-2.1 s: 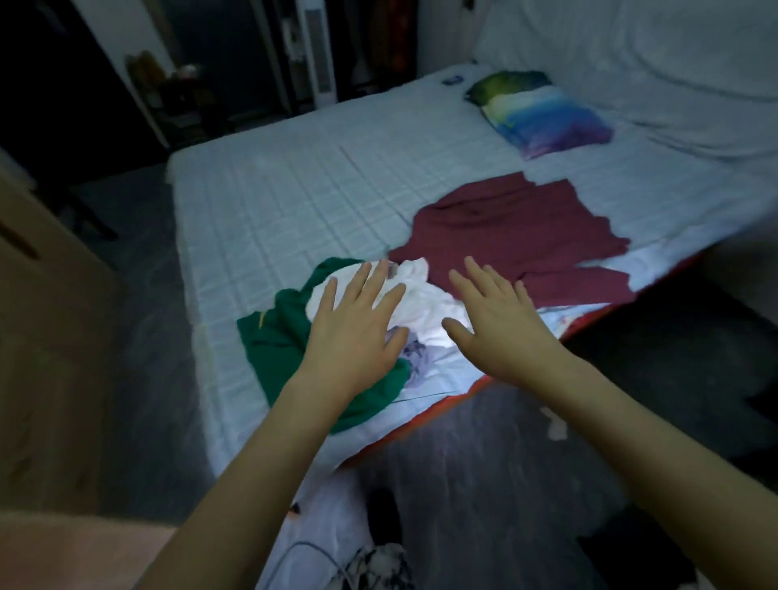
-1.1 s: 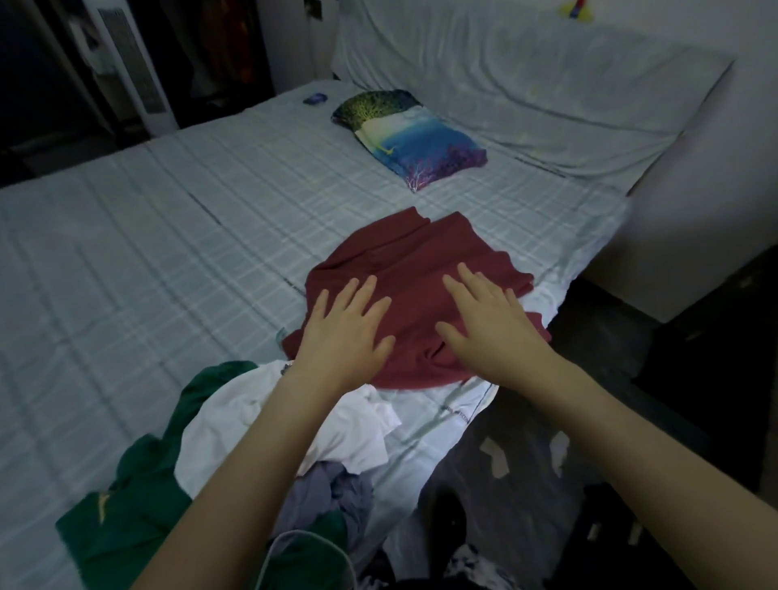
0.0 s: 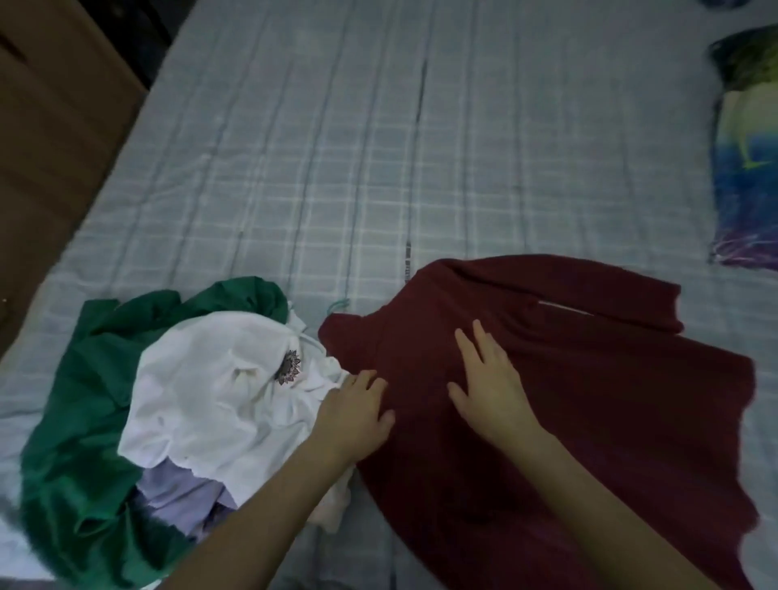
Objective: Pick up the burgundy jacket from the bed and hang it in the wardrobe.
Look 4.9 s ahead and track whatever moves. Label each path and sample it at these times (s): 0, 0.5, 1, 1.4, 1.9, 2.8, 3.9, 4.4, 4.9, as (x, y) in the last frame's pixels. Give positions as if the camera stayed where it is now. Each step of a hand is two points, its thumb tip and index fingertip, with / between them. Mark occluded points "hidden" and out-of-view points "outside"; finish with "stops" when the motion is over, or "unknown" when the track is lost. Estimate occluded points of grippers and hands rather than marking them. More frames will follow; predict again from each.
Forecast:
burgundy jacket on a teal hanger: (571, 414) (571, 414) (538, 386) (596, 408) (639, 458) (435, 245) hidden hidden hidden
left hand: (396, 406)/(385, 386) (381, 412)/(364, 401) (396, 426)/(394, 387) (429, 429)/(448, 423) (557, 401)/(587, 391) unknown
right hand: (449, 381)/(462, 326) (422, 427)/(423, 366) (405, 366)/(416, 363) (496, 412)/(487, 404) (683, 505)/(634, 430) unknown

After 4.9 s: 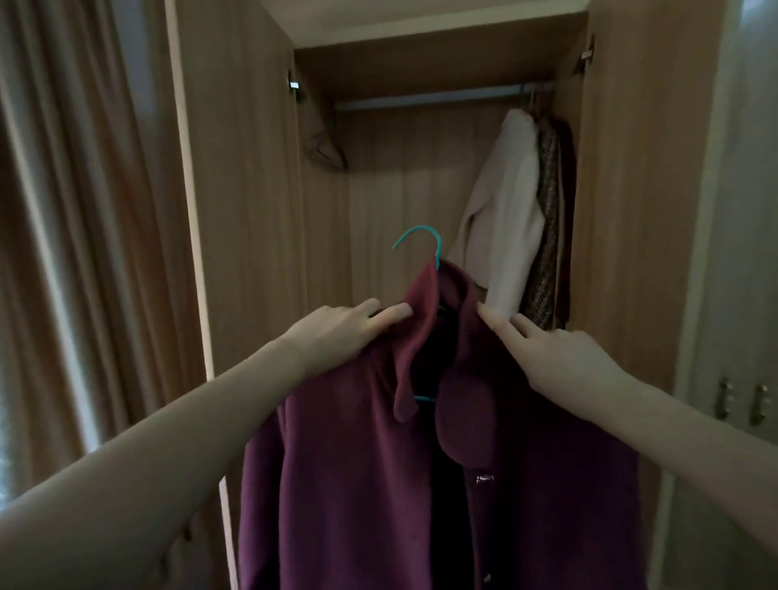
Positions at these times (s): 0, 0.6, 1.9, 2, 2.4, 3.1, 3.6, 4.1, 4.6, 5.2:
burgundy jacket on a teal hanger: (444, 456) (444, 377) (459, 251) (460, 247) (458, 216) (472, 193) (480, 200) (473, 257) stops
left hand: (373, 327)/(408, 301) (404, 295)/(423, 279) unknown
right hand: (534, 350)/(485, 298) (500, 309)/(468, 276) (484, 203)/(471, 186) (485, 198)/(471, 182) (495, 163)/(482, 146) (505, 116)/(509, 113) (508, 130)/(508, 118) (492, 187)/(501, 161) (467, 250)/(479, 237) (447, 342)/(460, 326)

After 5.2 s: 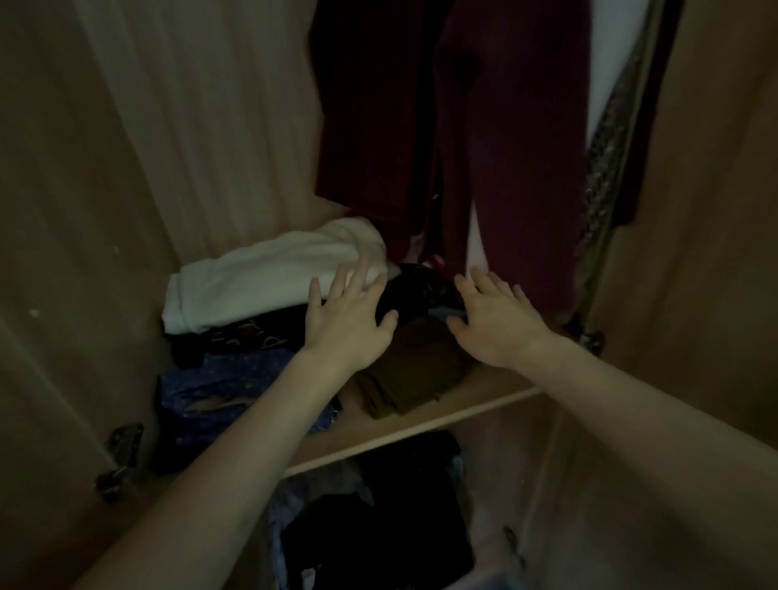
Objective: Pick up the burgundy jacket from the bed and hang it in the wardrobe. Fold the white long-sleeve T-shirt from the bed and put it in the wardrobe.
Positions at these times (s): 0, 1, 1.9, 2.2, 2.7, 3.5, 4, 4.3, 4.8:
left hand: (395, 307)/(384, 264) outside unknown
right hand: (449, 313)/(457, 269) outside unknown

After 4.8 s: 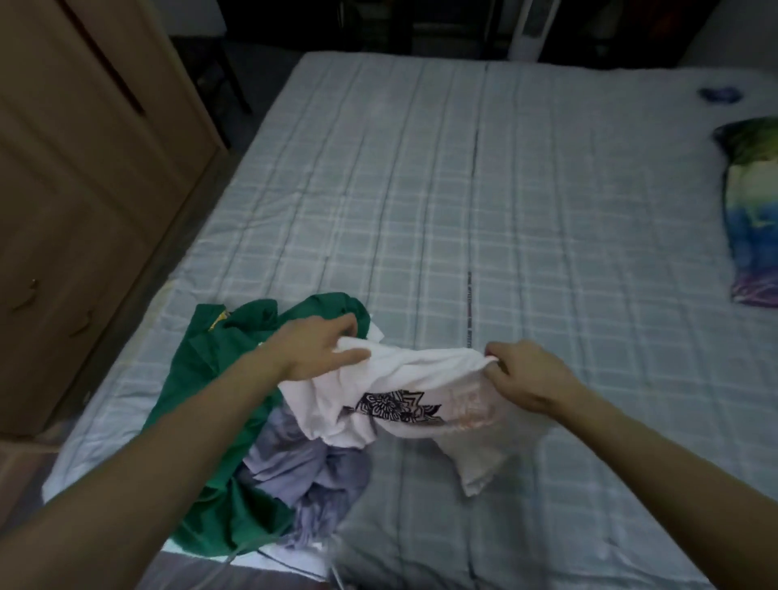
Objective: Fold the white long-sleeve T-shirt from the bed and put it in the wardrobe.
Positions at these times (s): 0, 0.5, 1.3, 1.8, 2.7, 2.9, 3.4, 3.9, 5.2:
white long-sleeve T-shirt with mandala print: (407, 399) (519, 357) (552, 367) (552, 315) (638, 265) (490, 248) (428, 273) (439, 281) (449, 301)
left hand: (365, 353)/(349, 342) (389, 264)/(410, 257) (456, 318)/(447, 299) (409, 178)/(424, 178) (547, 256)/(541, 284) (388, 240)/(401, 263) (329, 297)/(340, 289) (392, 341)/(411, 322) (404, 377)/(414, 366)
right hand: (487, 362)/(489, 365) (693, 344)/(664, 322) (743, 334)/(771, 341) (732, 272)/(745, 251) outside (568, 35)/(568, 53) (443, 310)/(439, 290) (496, 382)/(494, 392) (509, 370)/(509, 368)

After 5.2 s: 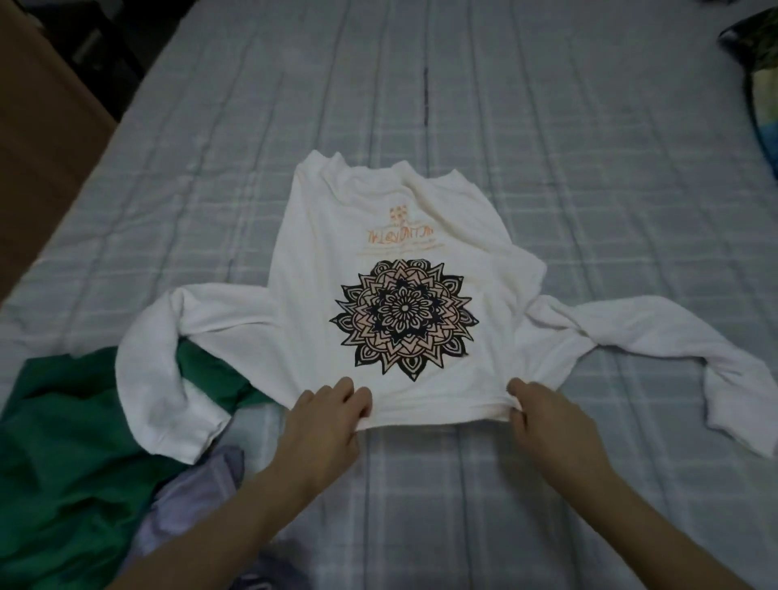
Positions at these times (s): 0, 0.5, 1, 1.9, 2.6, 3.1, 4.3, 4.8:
white long-sleeve T-shirt with mandala print: (405, 304) (400, 323) (404, 349) (470, 336) (499, 345) (411, 342) (343, 338) (308, 352)
left hand: (343, 443)/(358, 422) (305, 497)/(360, 448) (415, 464)/(399, 449) (623, 456)/(604, 450) (639, 345)/(659, 368) (342, 355)/(352, 359) outside outside
right hand: (512, 407)/(510, 400) (497, 454)/(501, 434) (529, 466)/(521, 427) outside outside (354, 405)/(341, 360) (280, 409)/(287, 392) (235, 410)/(227, 348)

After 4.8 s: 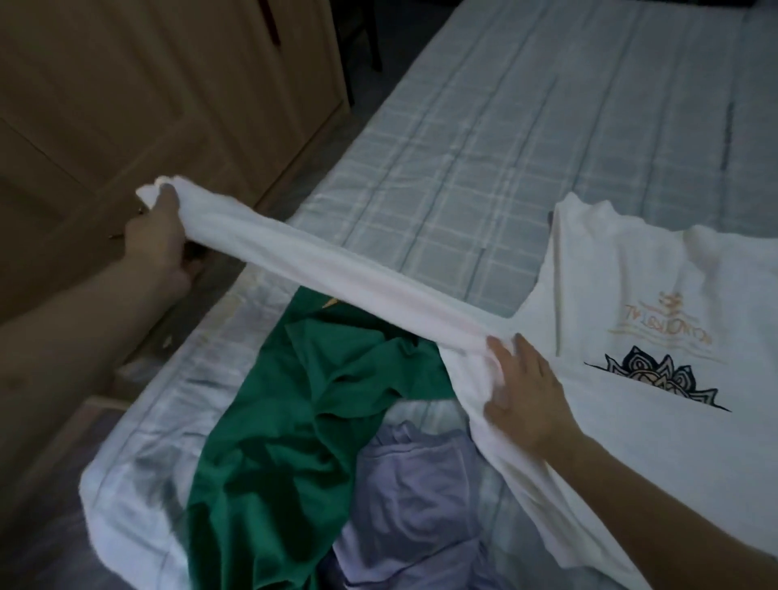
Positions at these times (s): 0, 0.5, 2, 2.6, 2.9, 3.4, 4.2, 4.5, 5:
white long-sleeve T-shirt with mandala print: (632, 389) (640, 389) (688, 419) (691, 408) (707, 391) (681, 388) (707, 389) (700, 514) (701, 479)
left hand: (168, 182)/(183, 199) (264, 260)/(272, 256) (497, 478)/(541, 447) (527, 495)/(511, 480) (534, 416)/(522, 416) (508, 480)/(537, 437) (521, 437)/(555, 437) (508, 554)/(537, 577) (533, 405)/(541, 409)
right hand: (491, 403)/(496, 340) (471, 396)/(489, 336) outside outside outside outside/(773, 526) outside outside outside

